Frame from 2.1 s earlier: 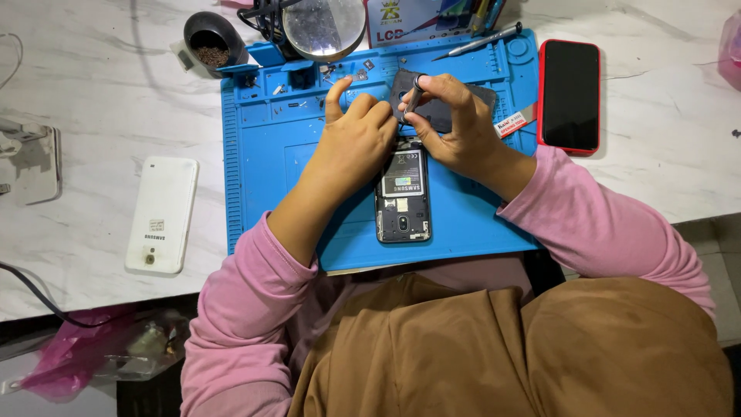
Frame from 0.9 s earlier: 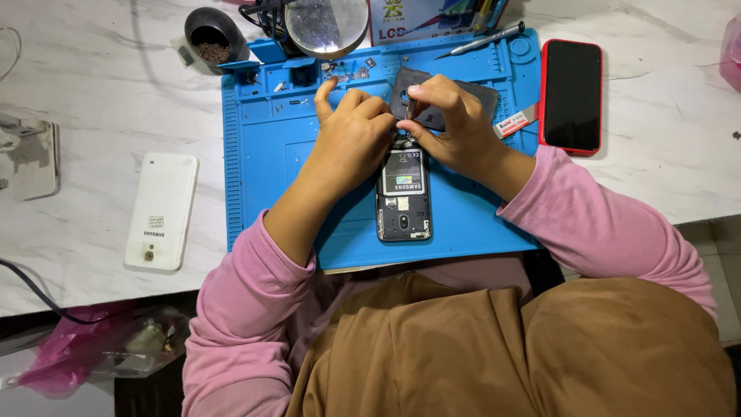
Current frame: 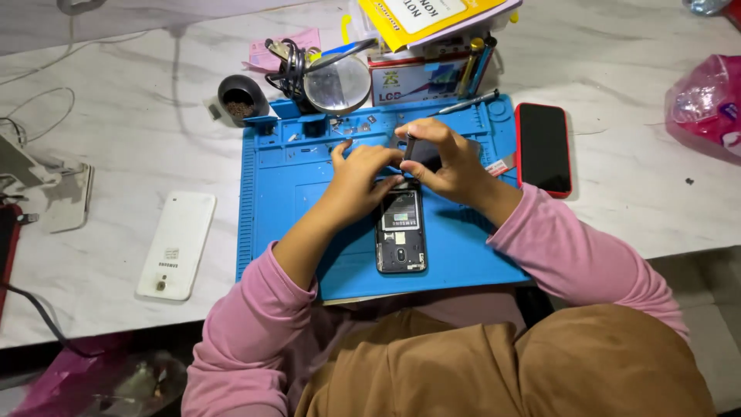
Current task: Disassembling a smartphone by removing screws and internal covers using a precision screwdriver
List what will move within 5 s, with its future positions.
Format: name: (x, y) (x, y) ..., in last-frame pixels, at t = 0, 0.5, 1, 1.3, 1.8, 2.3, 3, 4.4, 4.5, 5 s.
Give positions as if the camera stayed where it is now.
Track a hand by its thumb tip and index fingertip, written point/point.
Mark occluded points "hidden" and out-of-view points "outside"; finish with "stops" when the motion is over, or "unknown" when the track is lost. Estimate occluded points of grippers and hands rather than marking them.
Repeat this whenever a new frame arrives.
left hand: (400, 181)/(404, 160) (411, 174)/(401, 165) (401, 174)/(409, 165) (401, 175)/(411, 162) (401, 174)/(390, 170) (386, 184)/(383, 171) (389, 180)/(383, 174) (392, 175)/(394, 169) stops
right hand: (399, 165)/(408, 131) (397, 171)/(402, 154) (400, 169)/(409, 156) (397, 167)/(405, 152) (396, 169)/(399, 149) (409, 149)/(411, 125) (396, 163)/(391, 139) (395, 166)/(401, 132) (404, 158)/(402, 128) (399, 163)/(402, 130)

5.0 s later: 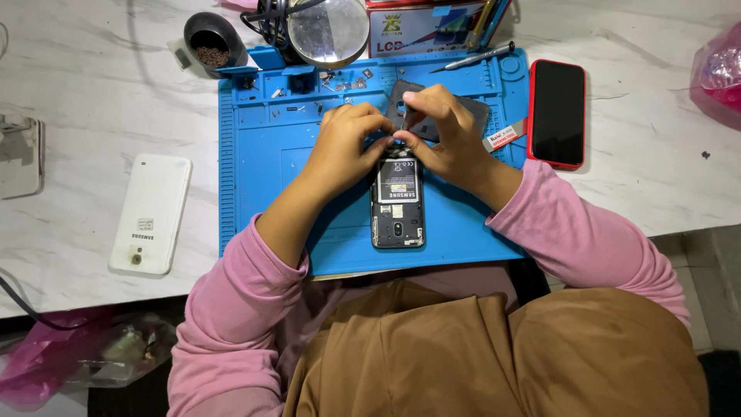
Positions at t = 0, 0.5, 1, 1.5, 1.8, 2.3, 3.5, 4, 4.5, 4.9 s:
grey precision screwdriver: (405, 119) (406, 121) (409, 119) (408, 113) (411, 112) (427, 106) (449, 91) (444, 94) stops
left hand: (389, 141)/(390, 134) (388, 143)/(390, 135) (390, 148)/(389, 139) (392, 150)/(392, 143) (393, 150)/(392, 143) (401, 140)/(390, 144) (414, 135)/(402, 145) (404, 133)/(400, 140) (395, 131)/(390, 145) (393, 141)/(390, 145)
right hand: (401, 129)/(407, 90) (399, 139)/(407, 98) (406, 130)/(406, 94) (403, 128)/(409, 92) (405, 126)/(413, 86) (416, 118)/(440, 88) (434, 105)/(466, 72) (432, 104)/(462, 71) (427, 107)/(456, 73) (428, 108)/(456, 75)

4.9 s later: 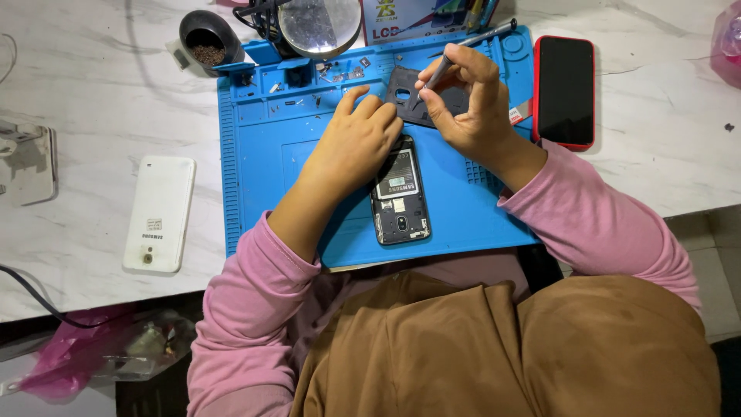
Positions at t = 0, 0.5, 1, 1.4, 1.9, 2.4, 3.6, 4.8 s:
grey precision screwdriver: (434, 78) (434, 78) (435, 76) (435, 79) (431, 80) (428, 81) (426, 85) (414, 107)
left hand: (392, 129)/(389, 133) (393, 125)/(389, 134) (391, 121)/(389, 131) (372, 119)/(375, 117) (324, 137)/(332, 146) (332, 137)/(339, 145) (376, 132)/(369, 137) (380, 138)/(376, 137)
right hand: (425, 93)/(449, 56) (423, 92)/(447, 55) (423, 91)/(448, 55) (423, 94)/(449, 55) (419, 96)/(441, 63) (418, 95)/(439, 61) (417, 99)/(437, 65) (393, 134)/(418, 93)

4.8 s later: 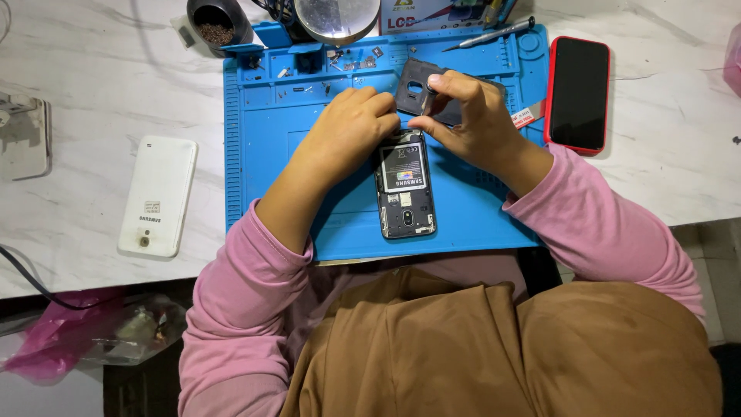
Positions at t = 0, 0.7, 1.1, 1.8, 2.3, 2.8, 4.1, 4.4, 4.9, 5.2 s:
grey precision screwdriver: (428, 102) (418, 117) (420, 112) (420, 111) (421, 115) (421, 114) (363, 205) (432, 125) (431, 112) (429, 114)
left hand: (390, 131)/(386, 130) (402, 126)/(387, 127) (390, 131)/(385, 128) (390, 131)/(385, 130) (396, 126)/(386, 124) (391, 132)/(381, 130) (377, 124)/(372, 120) (388, 129)/(383, 122) (422, 130)/(429, 111) (427, 131)/(429, 115)
right hand: (405, 128)/(435, 87) (414, 122)/(407, 95) (420, 121)/(416, 92) (411, 120)/(418, 96) (407, 122)/(409, 92) (404, 134)/(413, 94) (381, 214)/(376, 199) (432, 127)/(451, 98) (423, 121)/(443, 109) (418, 119)/(432, 107)

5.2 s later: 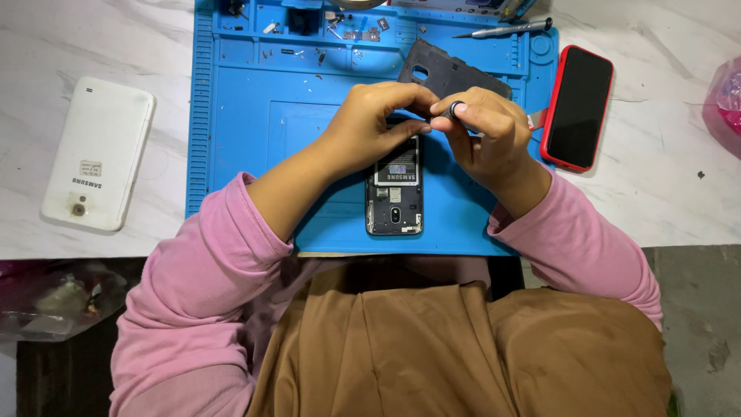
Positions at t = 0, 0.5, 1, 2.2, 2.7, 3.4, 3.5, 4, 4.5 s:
grey precision screwdriver: (447, 115) (448, 114) (447, 110) (429, 117) (421, 114) hidden hidden hidden hidden
left hand: (434, 128)/(440, 112) (433, 124)/(438, 111) (434, 123)/(439, 110) (431, 128)/(421, 121) (430, 129)/(426, 124) (439, 134)/(449, 111) (433, 137)/(450, 121) (431, 115)/(433, 101) (435, 122)/(437, 106)
right hand: (433, 117)/(452, 107) (432, 118)/(455, 107) (432, 114)/(455, 102) (553, 82)/(614, 55) (551, 69)/(626, 7) (450, 147)/(443, 112) (450, 146)/(443, 113) (440, 109)/(438, 75) (443, 113)/(438, 89)

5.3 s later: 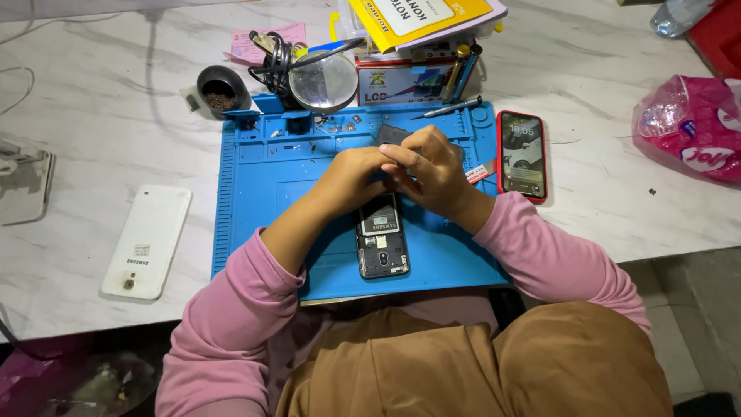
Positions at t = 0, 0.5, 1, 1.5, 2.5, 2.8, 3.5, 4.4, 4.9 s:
grey precision screwdriver: hidden (398, 161) (393, 158) (396, 167) (396, 166) (401, 167) hidden (397, 192) (401, 191)
opened black Samsung smartphone: (380, 234) (383, 231) (384, 230) (384, 231) (383, 231) (383, 230) (383, 232) (393, 234) (404, 226)
left hand: (391, 183)/(399, 171) (390, 188)/(392, 175) (396, 186)/(394, 176) (399, 182)/(393, 176) (402, 176)/(395, 175) stops
right hand: (389, 165)/(383, 147) (391, 169)/(400, 155) (390, 160)/(395, 150) (388, 169)/(396, 155) (387, 169)/(392, 158) (393, 171)/(399, 161) (386, 173)/(388, 165) (394, 177)/(397, 162) (402, 171)/(409, 160)

